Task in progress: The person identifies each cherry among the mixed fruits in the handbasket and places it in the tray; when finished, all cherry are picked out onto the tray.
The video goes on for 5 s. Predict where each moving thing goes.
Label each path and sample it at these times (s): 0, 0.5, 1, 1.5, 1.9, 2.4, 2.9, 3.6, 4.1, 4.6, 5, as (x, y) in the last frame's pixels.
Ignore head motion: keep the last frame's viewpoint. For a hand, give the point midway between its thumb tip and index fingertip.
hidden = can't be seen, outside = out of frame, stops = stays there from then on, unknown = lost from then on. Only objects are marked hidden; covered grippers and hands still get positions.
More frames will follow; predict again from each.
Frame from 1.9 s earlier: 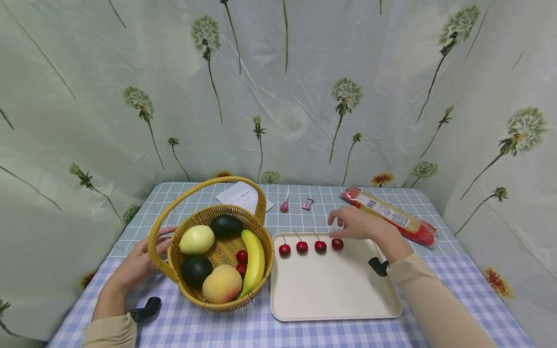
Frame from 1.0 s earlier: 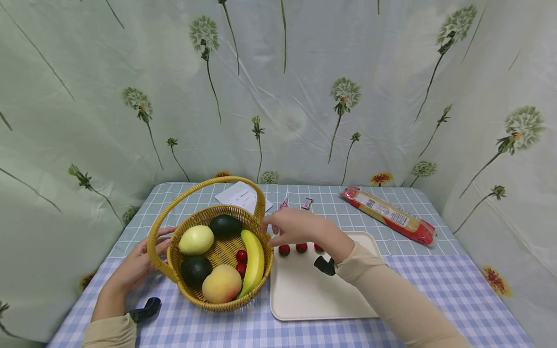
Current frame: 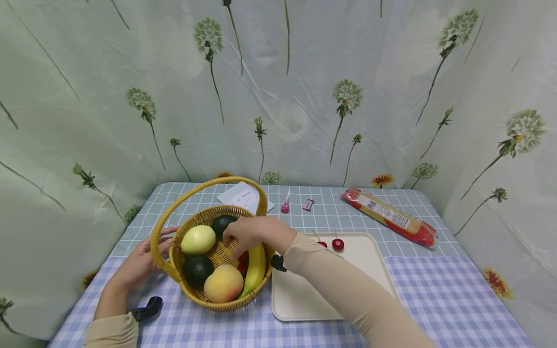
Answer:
red cherry: (244, 258) hidden hidden hidden (234, 249) (260, 233) (297, 228) (347, 229) (353, 236) (353, 241) (353, 244)
right hand: (225, 256) (225, 262) (229, 267) (228, 268) (230, 255) (255, 238) (291, 233) (342, 232) (348, 238) (348, 244) (347, 245)

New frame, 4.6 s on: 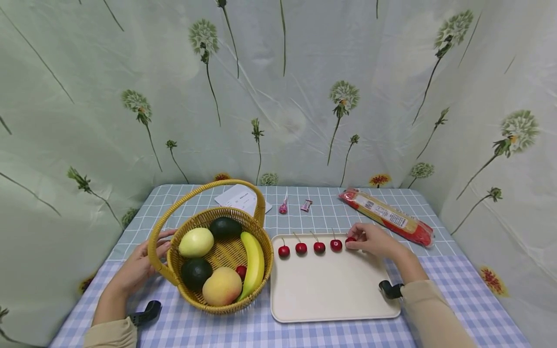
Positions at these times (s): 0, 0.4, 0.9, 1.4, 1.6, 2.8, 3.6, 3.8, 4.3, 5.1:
red cherry: (241, 272) (241, 272) (241, 272) (241, 272) (241, 272) hidden hidden hidden hidden (239, 250)
right hand: (345, 244) (345, 245) (348, 241) (318, 232) (285, 239) (231, 272) (239, 277) (239, 276) (237, 276) (235, 257)

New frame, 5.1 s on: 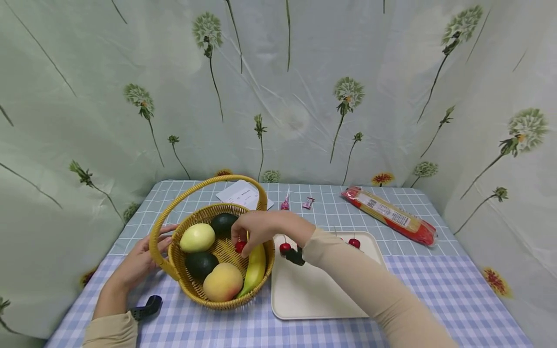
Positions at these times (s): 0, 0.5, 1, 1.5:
red cherry: (240, 246) (274, 227) (309, 219) (362, 229)
right hand: (236, 253) (268, 233) (305, 225) (356, 234)

